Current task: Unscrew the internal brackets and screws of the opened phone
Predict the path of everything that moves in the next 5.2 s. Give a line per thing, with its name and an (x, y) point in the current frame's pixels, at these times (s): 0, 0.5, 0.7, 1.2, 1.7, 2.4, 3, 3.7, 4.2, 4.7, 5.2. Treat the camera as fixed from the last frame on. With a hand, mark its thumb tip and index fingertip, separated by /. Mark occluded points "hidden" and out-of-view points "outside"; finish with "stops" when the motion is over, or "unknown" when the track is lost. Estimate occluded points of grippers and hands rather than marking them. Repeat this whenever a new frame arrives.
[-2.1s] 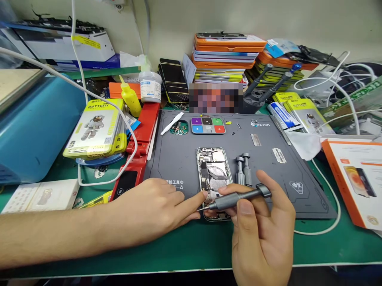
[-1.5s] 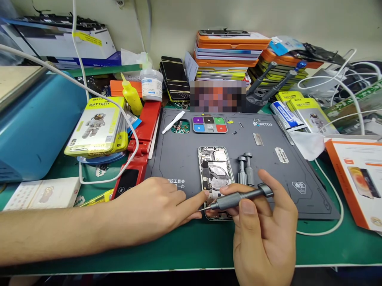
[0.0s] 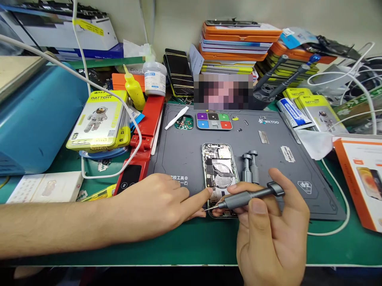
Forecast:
gray precision screwdriver: (248, 197) (253, 198) (274, 205) (248, 189) (241, 189) stops
right hand: (256, 196)/(270, 169) (261, 198)/(279, 171) (260, 200)/(327, 180) (236, 190)/(260, 162) (226, 193)/(258, 173) unknown

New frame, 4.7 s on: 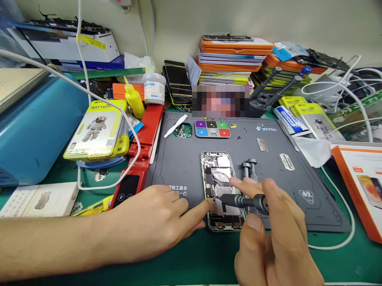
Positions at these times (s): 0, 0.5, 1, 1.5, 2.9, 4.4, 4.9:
gray precision screwdriver: (242, 202) (241, 203) (241, 203) (241, 203) (243, 204) (286, 235) (249, 211)
left hand: (200, 221)/(212, 201) (201, 223)/(212, 201) (202, 224)/(211, 202) (201, 222)/(212, 201) (204, 227)/(211, 203) stops
right hand: (247, 214)/(270, 191) (246, 215)/(268, 194) (243, 215)/(266, 191) (242, 215)/(267, 192) (239, 213)/(271, 194) (256, 227)/(343, 214) (238, 211)/(270, 177)

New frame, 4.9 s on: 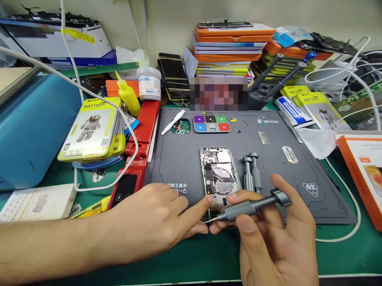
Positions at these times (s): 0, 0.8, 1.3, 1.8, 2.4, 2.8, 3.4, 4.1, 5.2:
right hand: (240, 208)/(273, 172) (243, 209)/(269, 178) (245, 211)/(271, 180) (240, 209)/(267, 177) (241, 211)/(271, 178) (247, 209)/(272, 177) (246, 212)/(272, 179) (247, 212)/(273, 179) (243, 211)/(271, 180)

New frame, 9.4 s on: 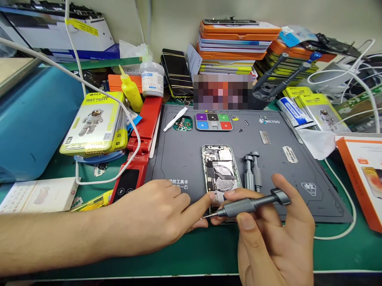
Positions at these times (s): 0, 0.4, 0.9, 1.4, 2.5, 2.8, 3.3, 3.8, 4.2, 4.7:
gray precision screwdriver: (251, 205) (251, 205) (251, 205) (250, 207) (280, 208) (254, 192) (244, 190) (235, 193) (231, 194) (237, 196)
left hand: (204, 221)/(212, 194) (203, 221)/(212, 195) (202, 219)/(212, 195) (201, 220)/(214, 197) (196, 221)/(215, 198) (189, 221)/(216, 199) (190, 220)/(213, 201) (189, 221)/(214, 201) (193, 221)/(214, 201) (196, 218)/(215, 202)
right hand: (246, 207)/(274, 177) (246, 207)/(274, 177) (247, 209)/(274, 177) (248, 211)/(275, 179) (235, 213)/(268, 185) (232, 191)/(266, 164) (230, 189)/(254, 163) (234, 204)/(244, 172) (244, 199)/(254, 177) (249, 206)/(258, 185)

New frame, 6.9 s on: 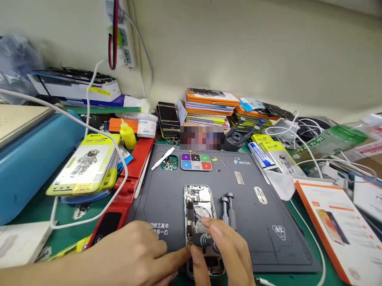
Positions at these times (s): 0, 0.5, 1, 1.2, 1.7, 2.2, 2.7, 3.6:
gray precision screwdriver: hidden hidden hidden (202, 245) (203, 243) (225, 247) (211, 243) (209, 239)
left hand: (175, 271)/(183, 264) (171, 266)/(163, 274) (171, 256)/(164, 270) (176, 251)/(173, 251) (185, 241)/(189, 235) (188, 243)/(188, 252) (188, 225)/(185, 230) (187, 225)/(187, 231)

